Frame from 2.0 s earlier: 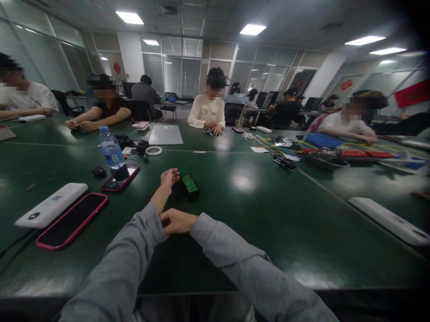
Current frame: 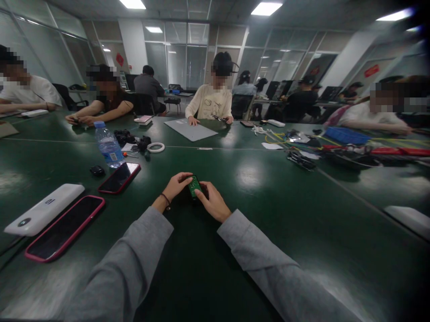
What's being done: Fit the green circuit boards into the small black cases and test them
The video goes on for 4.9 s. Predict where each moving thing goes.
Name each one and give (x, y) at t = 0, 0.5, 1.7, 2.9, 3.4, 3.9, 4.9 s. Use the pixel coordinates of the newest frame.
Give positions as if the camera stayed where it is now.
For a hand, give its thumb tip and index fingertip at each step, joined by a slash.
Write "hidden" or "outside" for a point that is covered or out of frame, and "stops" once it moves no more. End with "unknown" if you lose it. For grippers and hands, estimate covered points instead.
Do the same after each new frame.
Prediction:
green circuit board with small screen: (195, 186) (193, 187) (192, 187) (199, 180) (200, 179) (201, 179) (195, 175)
small black case: (194, 189) (193, 190) (191, 188) (199, 181) (201, 181) (201, 181) (194, 183)
left hand: (193, 179)/(193, 175) (192, 179)/(192, 175) (189, 177)/(191, 169) (198, 185)/(193, 170) (199, 186)/(194, 170) (199, 186)/(195, 168) (190, 175)/(198, 179)
right hand: (198, 191)/(199, 184) (190, 202)/(197, 182) (195, 196)/(197, 179) (201, 190)/(205, 175) (202, 186)/(204, 177) (201, 189)/(203, 179) (193, 196)/(194, 182)

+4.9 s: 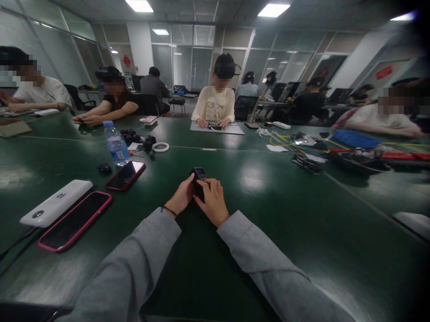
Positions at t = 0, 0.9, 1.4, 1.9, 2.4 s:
green circuit board with small screen: (200, 174) (198, 179) (196, 182) stops
small black case: (199, 182) (201, 183) (214, 176) (212, 176) (210, 178)
right hand: (197, 195)/(198, 181) (200, 192)/(208, 174) (218, 181)/(222, 171) (223, 177)/(221, 170) (219, 179)/(217, 170)

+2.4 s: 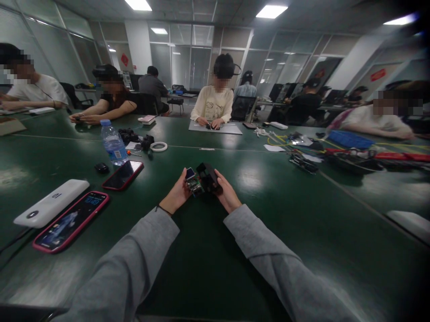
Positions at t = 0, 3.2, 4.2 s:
small black case: (208, 177) (345, 201) (345, 201)
right hand: (217, 178)/(216, 170) (300, 180)/(312, 174) (202, 180)/(193, 186)

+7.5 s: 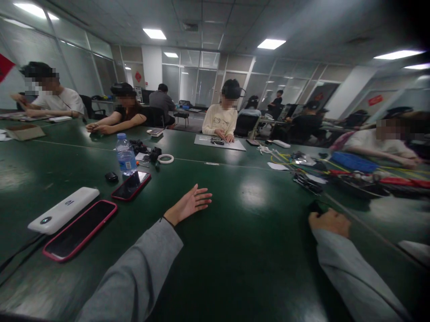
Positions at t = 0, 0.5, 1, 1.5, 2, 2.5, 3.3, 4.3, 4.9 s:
green circuit board with small screen: hidden (199, 200) (209, 194) (210, 198) (212, 196) (211, 195) (216, 192) hidden (200, 192)
small black case: hidden (202, 203) (214, 196) (215, 201) (215, 198) (216, 198) (219, 195) (221, 208) (200, 195)
left hand: (197, 186)/(208, 189) (195, 186)/(199, 185) (201, 190)/(202, 187) (203, 191)/(204, 198) (203, 194)/(205, 188) (201, 195)/(203, 188) (203, 201)/(207, 193) (214, 197)/(216, 194) (194, 188)/(201, 190)

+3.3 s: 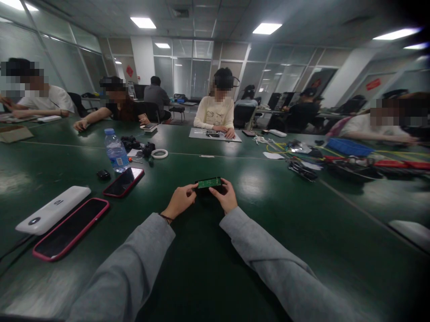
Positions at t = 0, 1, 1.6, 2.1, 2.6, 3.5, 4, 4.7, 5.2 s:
green circuit board with small screen: (209, 183) hidden (193, 184) (192, 185) (191, 186) (190, 187) stops
small black case: (209, 185) (209, 198) (189, 187) (194, 186) (199, 183) (207, 187) (246, 179) (295, 195) (338, 209)
left hand: (195, 193)/(200, 185) (206, 188)/(209, 185) (186, 181)/(194, 183) (191, 181)/(195, 181) (185, 179)/(195, 179) (184, 179)/(197, 181) (183, 180)/(195, 179) stops
right hand: (211, 189)/(220, 179) (215, 185)/(213, 182) (208, 189)/(212, 178) (197, 198)/(204, 182) (208, 191)/(212, 177) (206, 194)/(213, 182) (247, 183)/(257, 176) unknown

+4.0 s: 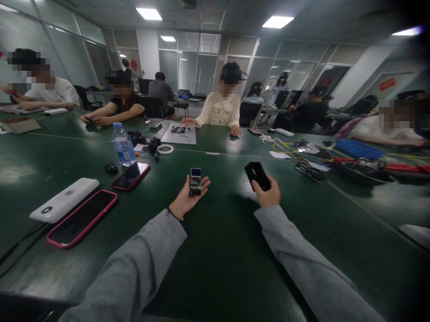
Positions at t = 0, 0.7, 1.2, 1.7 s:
small black case: (257, 176) (307, 194) (352, 210) (352, 210)

